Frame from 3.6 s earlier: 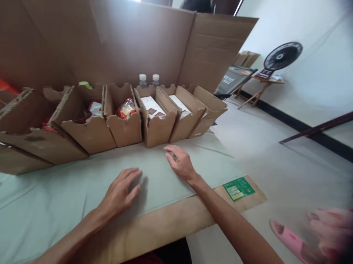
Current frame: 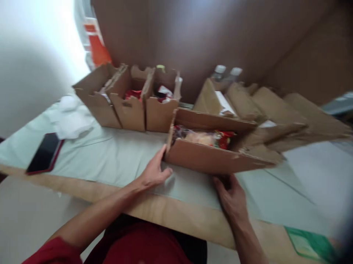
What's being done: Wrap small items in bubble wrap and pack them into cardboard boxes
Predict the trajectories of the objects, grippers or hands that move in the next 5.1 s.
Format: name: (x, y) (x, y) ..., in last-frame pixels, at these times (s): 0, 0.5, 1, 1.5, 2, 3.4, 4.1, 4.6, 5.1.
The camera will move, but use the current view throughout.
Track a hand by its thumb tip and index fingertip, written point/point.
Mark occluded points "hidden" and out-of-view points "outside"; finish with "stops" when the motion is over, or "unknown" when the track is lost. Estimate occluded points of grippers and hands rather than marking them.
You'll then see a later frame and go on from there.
cardboard box with red and yellow snack bag: (212, 145) (204, 141) stops
long bubble wrap strip: (74, 125) (74, 125) (75, 133) (156, 198) (167, 187) (160, 185) (162, 183) stops
left hand: (170, 168)/(167, 145) (86, 138)/(83, 130) (60, 127)/(67, 126) (153, 188)/(160, 189) (134, 172)/(130, 171) (151, 199)/(162, 180) (132, 163)/(135, 160) (122, 188)/(137, 176) (123, 190)/(136, 175)
right hand: (214, 175)/(215, 171) (213, 181)/(215, 175) (220, 186)/(217, 178) (168, 191)/(161, 175) (218, 190)/(212, 188) (184, 196)/(179, 187) (205, 186)/(200, 183) (218, 220)/(208, 206) (203, 206)/(198, 195)

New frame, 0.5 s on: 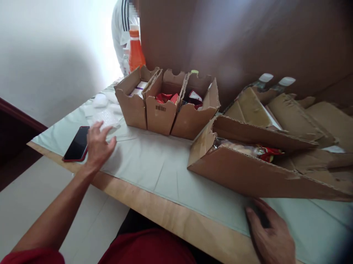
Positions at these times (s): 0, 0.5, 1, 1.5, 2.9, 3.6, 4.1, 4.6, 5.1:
long bubble wrap strip: (108, 119) (113, 132) (190, 216) (201, 205) (187, 199) (187, 196) (192, 197) (190, 197) (187, 207)
left hand: (119, 137)/(116, 129) (103, 126)/(106, 124) (189, 205)/(195, 206) (165, 181)/(157, 178) (176, 212)/(191, 195) (158, 169)/(159, 166) (148, 193)/(166, 185) (147, 194)/(162, 182) (147, 178)/(142, 175)
right hand: (248, 208)/(249, 200) (264, 218)/(257, 206) (201, 210)/(194, 190) (268, 225)/(256, 219) (214, 217)/(207, 206) (238, 211)/(231, 206) (257, 258)/(243, 237) (236, 235)/(228, 219) (244, 236)/(240, 230)

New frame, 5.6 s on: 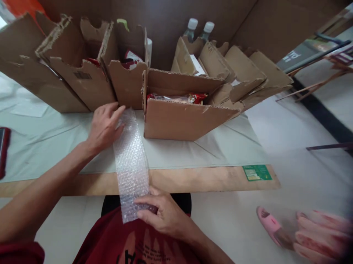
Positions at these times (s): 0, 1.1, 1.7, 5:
long bubble wrap strip: (131, 165) (129, 148) (129, 152) hidden
left hand: (122, 123)/(123, 112) (120, 173)/(122, 162) (119, 165)/(122, 154) unknown
right hand: (137, 213)/(131, 203) (138, 167)/(133, 165) (137, 169)/(133, 159) unknown

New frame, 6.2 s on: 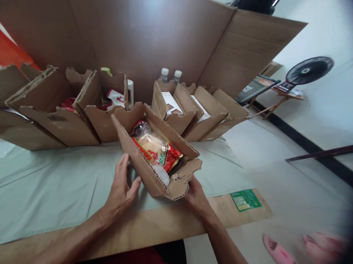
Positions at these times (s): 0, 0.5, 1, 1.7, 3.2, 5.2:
cardboard box with red and yellow snack bag: (154, 153) (153, 134) (141, 97) stops
cardboard box with dark red and white packets: (105, 106) (105, 106) (105, 106) (102, 107) (149, 145) (156, 146)
long bubble wrap strip: (161, 175) (144, 152) hidden hidden hidden hidden
short bubble wrap strip: (6, 150) (6, 150) (6, 150) (6, 150) hidden outside
left hand: (137, 174)/(129, 152) (136, 169)/(135, 156) (142, 155)/(142, 144) (133, 216)/(143, 200) (127, 172)/(121, 155) outside
right hand: (170, 186)/(173, 172) (163, 164)/(162, 165) (160, 165)/(156, 163) (116, 125)/(114, 106) (171, 169)/(172, 155) (150, 212)/(146, 179)

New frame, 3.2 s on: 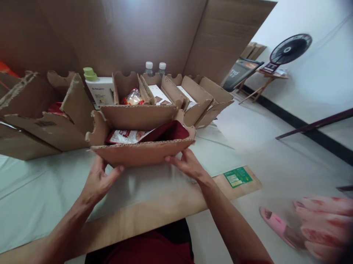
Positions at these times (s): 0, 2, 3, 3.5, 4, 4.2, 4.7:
short bubble wrap strip: hidden outside (133, 188) (141, 187) (143, 186) (144, 188) (139, 187)
left hand: (123, 167)/(116, 152) outside (106, 192)/(93, 175) (91, 197)/(79, 176) (117, 185)/(118, 178) (119, 188)/(120, 180) (108, 184)/(107, 185)
right hand: (164, 157)/(165, 145) (149, 197)/(143, 170) (160, 185)/(166, 170) (186, 176)/(187, 163) (168, 190)/(165, 177) (190, 178)/(183, 172) (173, 171)/(169, 174)

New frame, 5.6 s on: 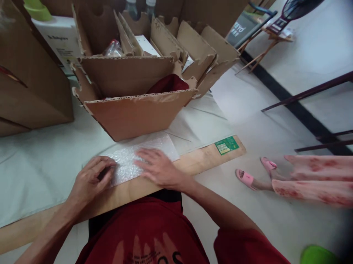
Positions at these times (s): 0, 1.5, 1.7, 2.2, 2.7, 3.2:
short bubble wrap strip: (138, 158) (99, 163) (97, 163) (90, 154) (93, 158) (92, 161)
left hand: (113, 166)/(117, 165) (67, 154)/(75, 141) (84, 215)/(85, 190) (83, 179)/(83, 164) (80, 190)/(83, 178) (83, 183)/(80, 171)
right hand: (141, 171)/(134, 165) (112, 198)/(106, 184) (107, 193)/(104, 183) (114, 186)/(102, 181) (106, 175)/(99, 176) (103, 175)/(98, 173)

